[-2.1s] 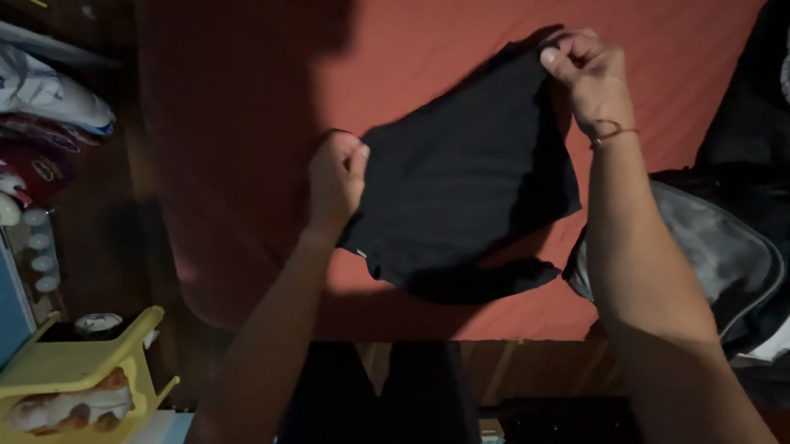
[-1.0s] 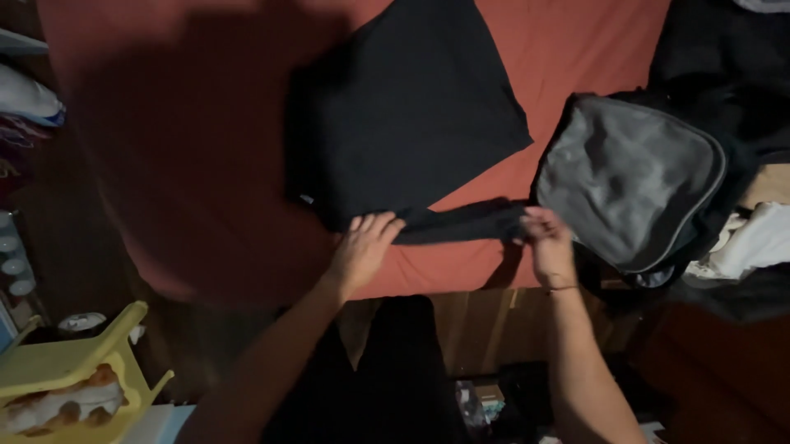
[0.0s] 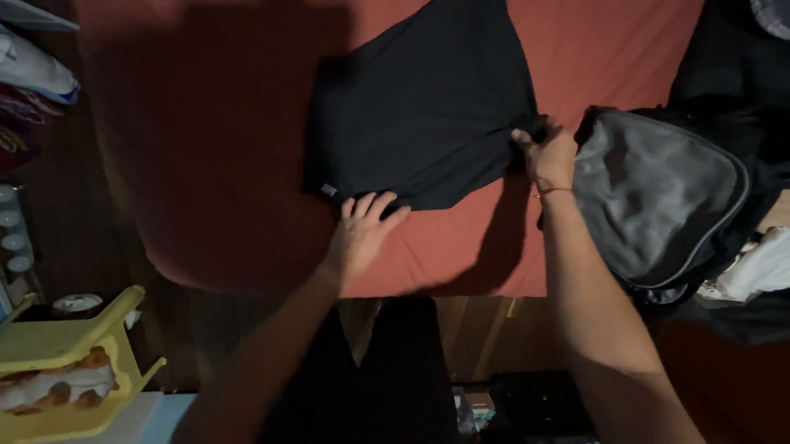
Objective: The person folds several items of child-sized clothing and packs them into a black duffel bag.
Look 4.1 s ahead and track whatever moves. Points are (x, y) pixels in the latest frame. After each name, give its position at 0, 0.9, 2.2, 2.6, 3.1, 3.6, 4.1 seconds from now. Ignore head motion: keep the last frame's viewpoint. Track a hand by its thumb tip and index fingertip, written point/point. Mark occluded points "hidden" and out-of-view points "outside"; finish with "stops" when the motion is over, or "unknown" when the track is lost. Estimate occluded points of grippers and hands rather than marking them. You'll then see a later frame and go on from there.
plain black long-sleeve shirt: (422, 113) (405, 70) (421, 63) (415, 58) (402, 81) (408, 147) (431, 128)
left hand: (383, 225)/(403, 206) (297, 130)/(297, 152) (326, 84)/(326, 91) (327, 94)/(298, 88) (331, 185)/(324, 188) (341, 182)/(374, 152) (400, 156)/(392, 145)
right hand: (513, 128)/(544, 117) outside (461, 26)/outside (400, 74)/(401, 38) (372, 168)/(370, 92) (378, 252)/(362, 213) (458, 124)/(454, 118)

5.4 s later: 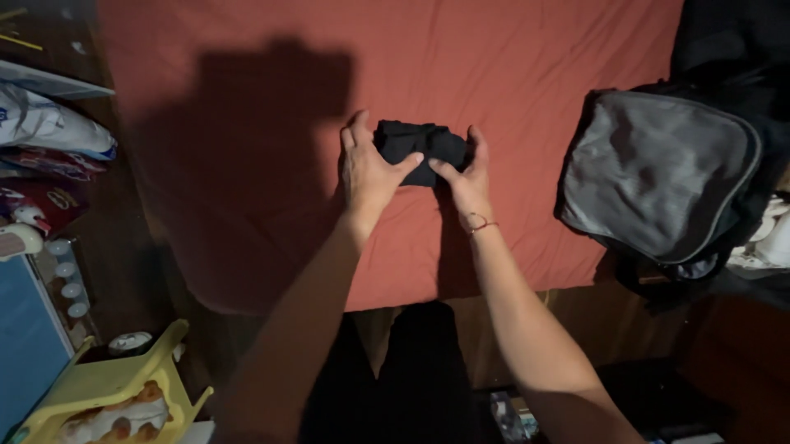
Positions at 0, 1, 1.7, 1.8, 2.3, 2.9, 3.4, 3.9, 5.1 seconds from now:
plain black long-sleeve shirt: (420, 148) (663, 388) outside outside (774, 139) outside outside hidden hidden
left hand: (419, 158)/(375, 121) (711, 392)/(704, 379) outside outside (776, 188)/outside outside unknown
right hand: (436, 159)/(465, 134) (661, 386)/(663, 345) outside outside (763, 190)/outside outside outside unknown

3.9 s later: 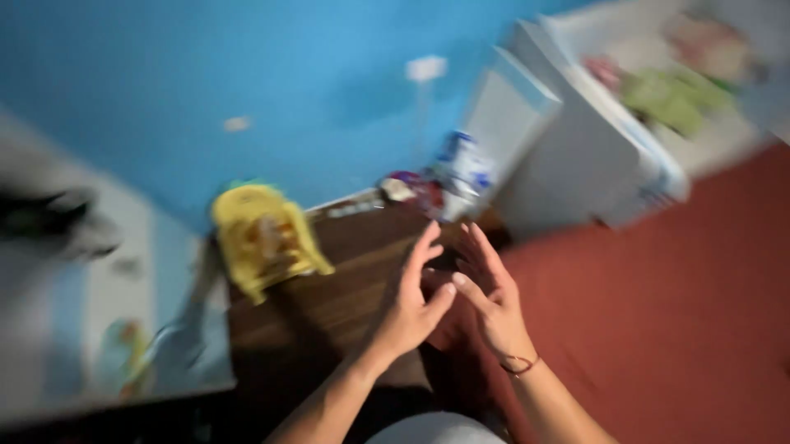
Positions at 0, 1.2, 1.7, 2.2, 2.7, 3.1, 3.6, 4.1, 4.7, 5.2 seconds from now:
left hand: (450, 288)/(430, 227) (124, 160)/(77, 143) outside outside outside outside outside outside outside outside
right hand: (457, 280)/(473, 228) (112, 160)/(86, 149) outside outside outside outside outside outside outside outside

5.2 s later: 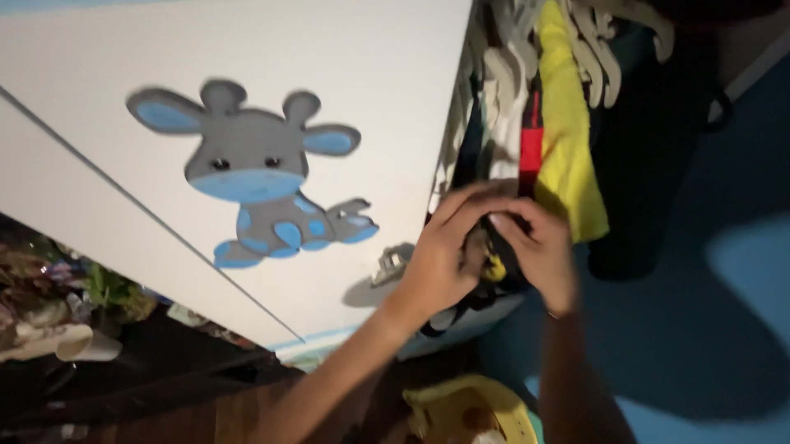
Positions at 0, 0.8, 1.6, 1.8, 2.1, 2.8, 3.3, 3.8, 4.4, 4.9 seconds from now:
black T-shirt with yellow leopard print: (491, 257) (235, 408) hidden hidden hidden hidden outside outside outside outside
left hand: (475, 241)/(498, 196) outside/(68, 421) unknown
right hand: (492, 214)/(494, 203) (299, 335)/(286, 310) outside unknown

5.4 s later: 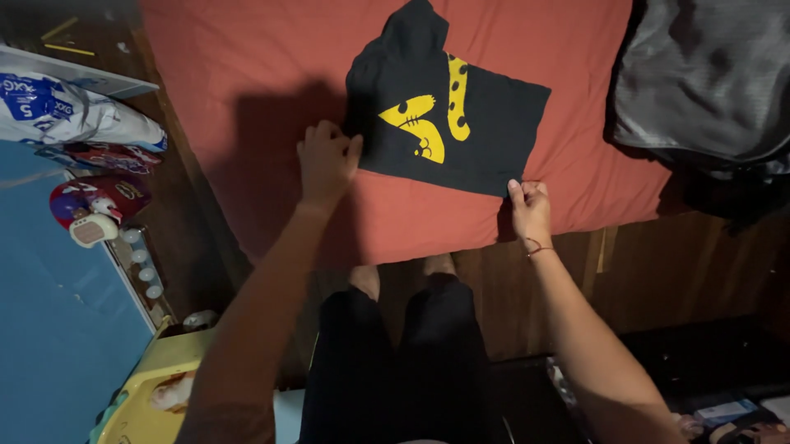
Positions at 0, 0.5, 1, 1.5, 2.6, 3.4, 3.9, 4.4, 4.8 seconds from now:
black T-shirt with yellow leopard print: (444, 117) (444, 118) (438, 131) (440, 137) (420, 167) (400, 168) (399, 16) (387, 158) (403, 115)
left hand: (361, 143)/(350, 148) (377, 111)/(364, 82) (397, 67)/(404, 66) (403, 122)/(405, 106) (392, 162)/(396, 129) (340, 161)/(326, 146) (383, 49)/outside (389, 251)/(397, 240) (410, 83)/(405, 58)
right hand: (510, 183)/(516, 197) (527, 150)/(542, 140) (545, 117)/(545, 112) (499, 138)/(509, 104) (410, 188)/(422, 141) (400, 183)/(405, 160) (416, 49)/(412, 39) (408, 203)/(381, 185) (404, 139)/(404, 131)

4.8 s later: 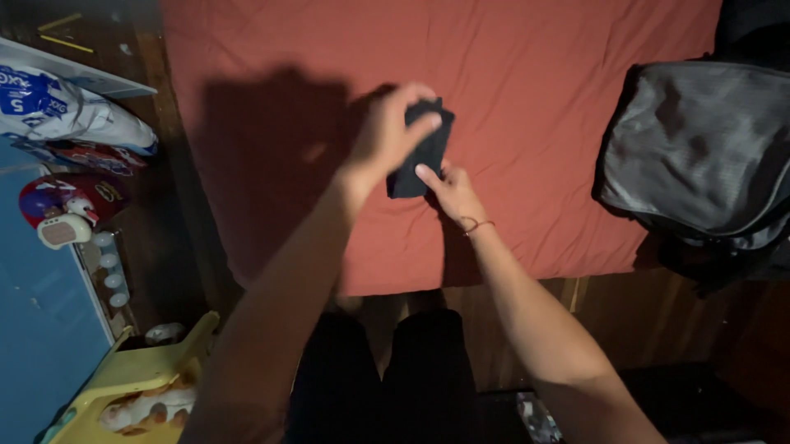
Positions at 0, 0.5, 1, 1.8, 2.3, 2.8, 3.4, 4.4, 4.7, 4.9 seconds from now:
black T-shirt with yellow leopard print: (420, 150) (417, 149) (471, 291) outside outside outside outside outside outside outside
left hand: (434, 124)/(431, 101) (428, 121)/(411, 109) (476, 254)/(478, 237) outside outside outside outside outside/(783, 58) outside outside
right hand: (417, 172)/(415, 163) (415, 163)/(429, 158) (467, 312)/(477, 271) outside outside outside outside outside outside outside

